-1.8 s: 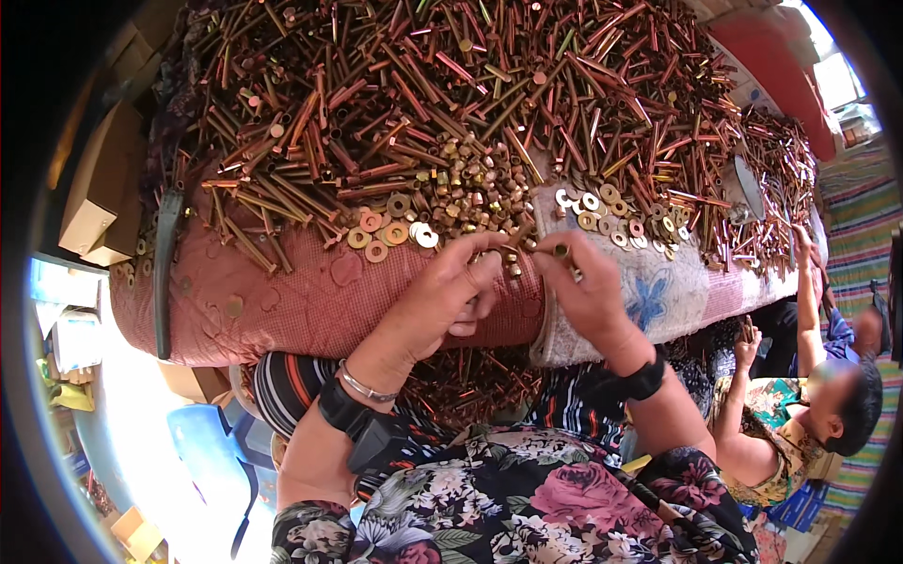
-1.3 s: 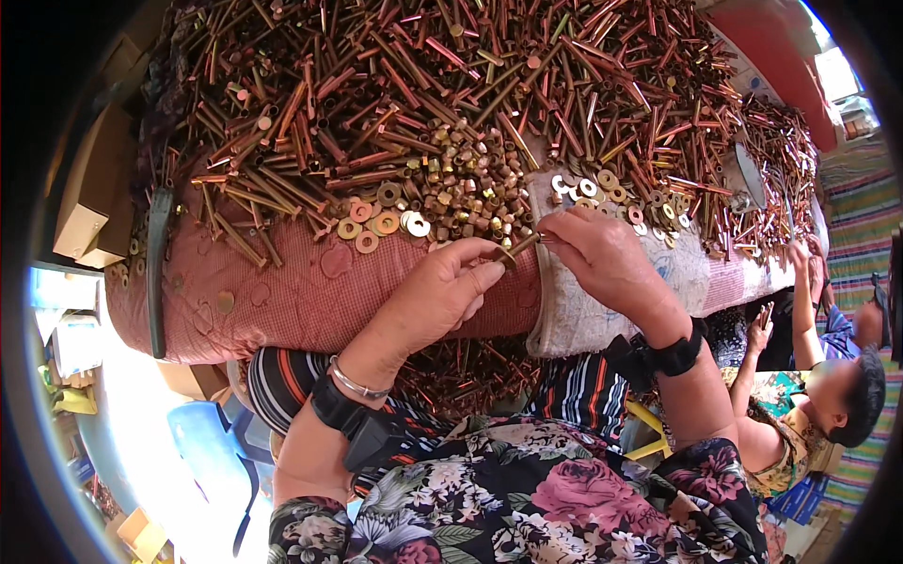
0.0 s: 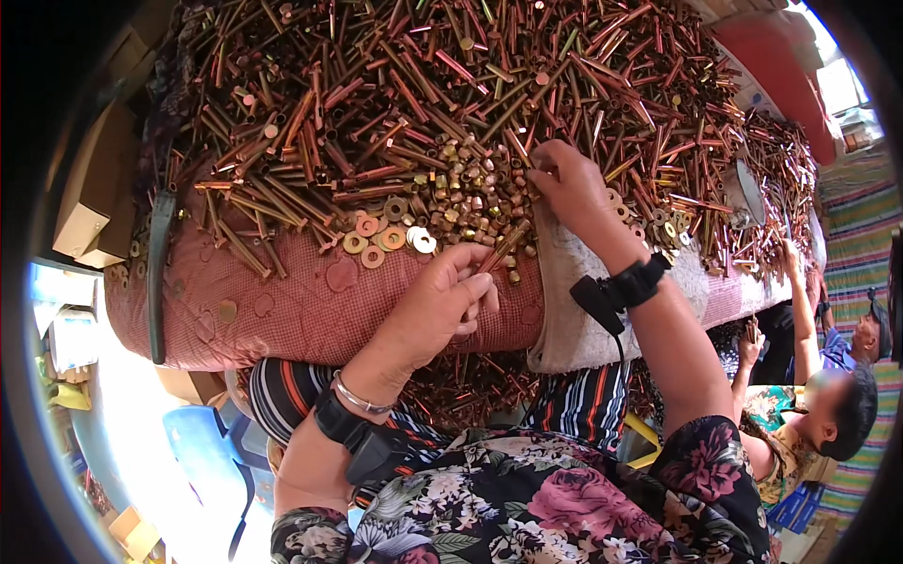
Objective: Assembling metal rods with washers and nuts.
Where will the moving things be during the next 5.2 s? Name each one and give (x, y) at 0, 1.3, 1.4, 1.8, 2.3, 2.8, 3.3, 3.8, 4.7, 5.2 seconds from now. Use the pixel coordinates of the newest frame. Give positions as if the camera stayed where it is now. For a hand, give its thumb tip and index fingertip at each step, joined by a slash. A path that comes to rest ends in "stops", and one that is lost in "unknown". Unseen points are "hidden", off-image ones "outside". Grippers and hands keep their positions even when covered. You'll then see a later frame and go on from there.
long metal bolt: (504, 248) (531, 293) (534, 296) (536, 313) (527, 314) (527, 318) (521, 327) hidden hidden hidden
small brass nut: hidden (563, 281) (567, 284) (565, 304) (558, 307) hidden hidden hidden hidden hidden
left hand: (491, 277)/(504, 270) (510, 311)/(511, 302) (511, 313)/(511, 306) (513, 326)/(514, 321) (507, 328)/(505, 324) (506, 328)/(502, 324) (500, 339)/(493, 332) (492, 360)/(487, 347) (403, 173)/(416, 158) (431, 228)/(434, 229)
right hand: (542, 170)/(545, 155) (568, 288)/(566, 272) (570, 292)/(568, 274) (562, 305)/(561, 294) (559, 311)/(550, 308) (556, 301)/(552, 306) (547, 309)/(543, 320) (560, 194)/(548, 171) (580, 219)/(577, 197) (582, 206)/(585, 204)

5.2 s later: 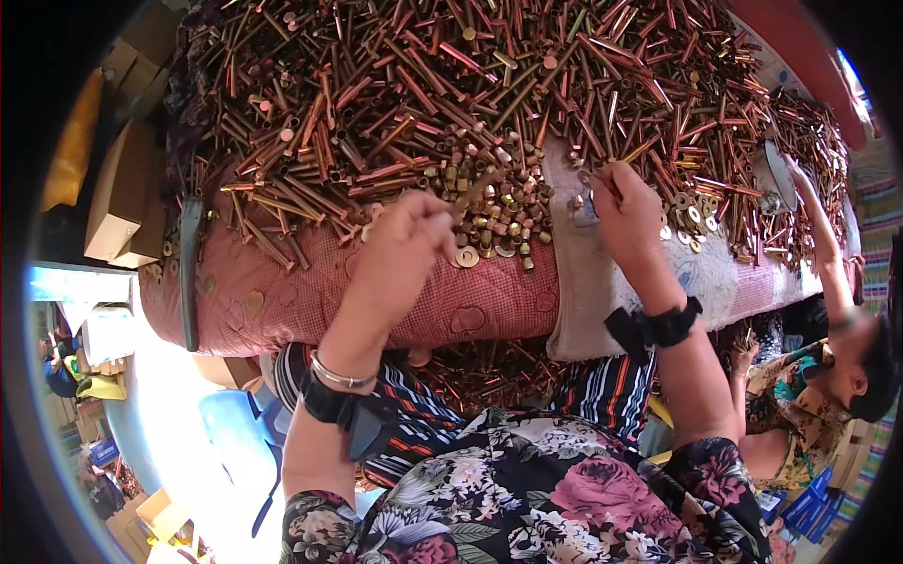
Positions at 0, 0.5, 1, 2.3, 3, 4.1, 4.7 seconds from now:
long metal bolt: (467, 202) (505, 239) (506, 249) (536, 300) (513, 266) (521, 290) (518, 293)
copper-coloured metal sleeve: hidden hidden hidden (595, 266) (521, 260) (524, 287) (521, 291)
brass flat washer: (587, 178) (545, 225) (543, 239) (521, 311) hidden hidden hidden
left hand: (439, 218)/(444, 217) (481, 259)/(490, 262) (484, 266)/(491, 266) (512, 300)/(520, 303) (501, 287)/(506, 300) (502, 303)/(510, 303) (500, 309)/(503, 304)
right hand: (597, 188)/(600, 186) (542, 236)/(554, 239) (537, 246)/(541, 242) (608, 247)/(596, 241) (547, 272)/(551, 243) (564, 275)/(556, 255) (557, 270)/(552, 269)

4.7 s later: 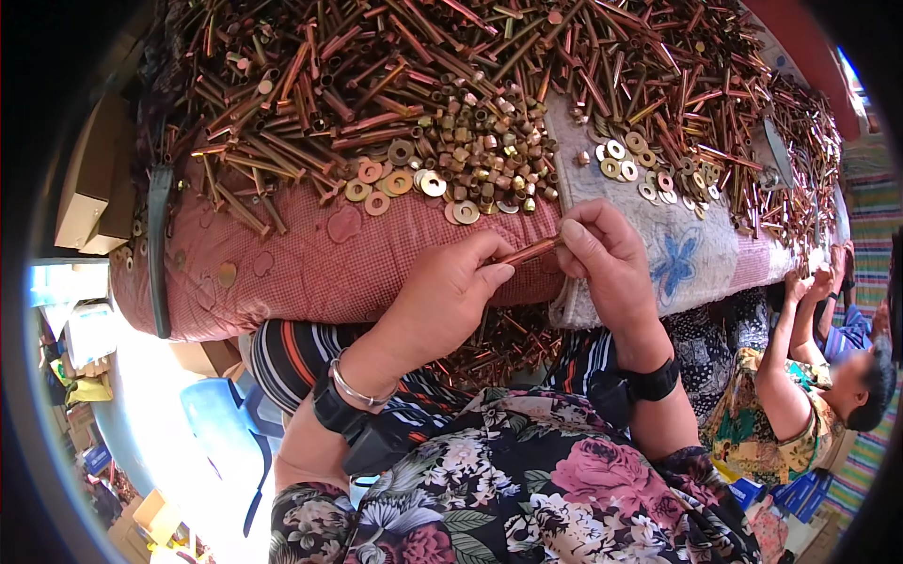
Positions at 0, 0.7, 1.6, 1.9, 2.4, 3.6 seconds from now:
long metal bolt: (528, 252) (534, 265) (529, 272) (499, 306) hidden hidden
copper-coloured metal sleeve: (531, 251) (537, 263) (532, 271) (502, 305) hidden hidden
left hand: (509, 270)/(510, 265) (513, 283)/(512, 271) (510, 284)/(505, 274) (492, 314)/(487, 304) (407, 92)/(401, 59) (467, 271)/(499, 243)
right hand: (571, 228)/(563, 228) (563, 246)/(563, 251) (563, 251)/(560, 257) (540, 275)/(541, 266) (594, 177)/(593, 170) (619, 177)/(625, 152)

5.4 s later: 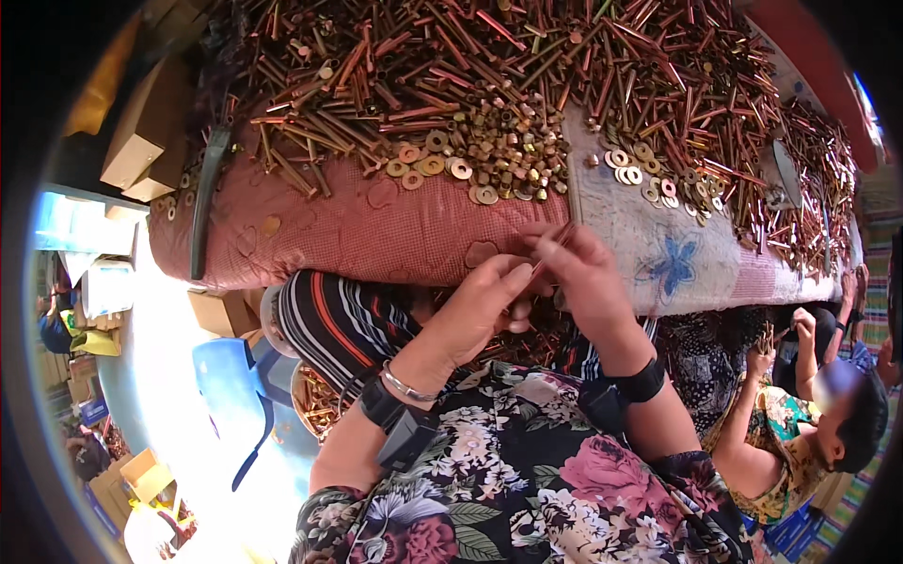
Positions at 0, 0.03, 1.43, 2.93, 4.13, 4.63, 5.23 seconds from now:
long metal bolt: (547, 255) (544, 253) (527, 262) (526, 294) (520, 297) (522, 299) (524, 316)
left hand: (528, 265)/(542, 269) (528, 263)/(542, 268) (503, 284)/(511, 282) (504, 305)/(504, 311) (501, 310)/(496, 305) (502, 312)/(501, 311) (502, 330)/(498, 317)
right hand: (555, 239)/(542, 229) (547, 243)/(534, 234) (560, 242)/(550, 226) (557, 280)/(553, 275) (549, 276)/(546, 286) (546, 280)/(548, 286) (543, 281)/(547, 280)

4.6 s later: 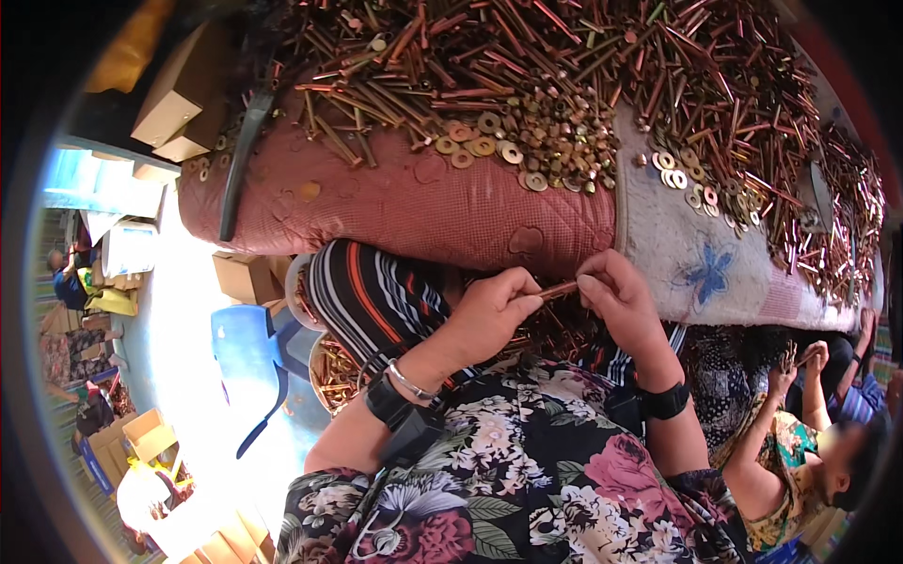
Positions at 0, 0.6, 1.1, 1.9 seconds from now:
left hand: (538, 302)/(537, 300) (534, 320)/(532, 307) (443, 133)/(429, 114) (441, 174)/(425, 162)
right hand: (586, 273)/(586, 280) (581, 274)/(585, 274) (587, 253)/(586, 250) (675, 146)/(676, 139)

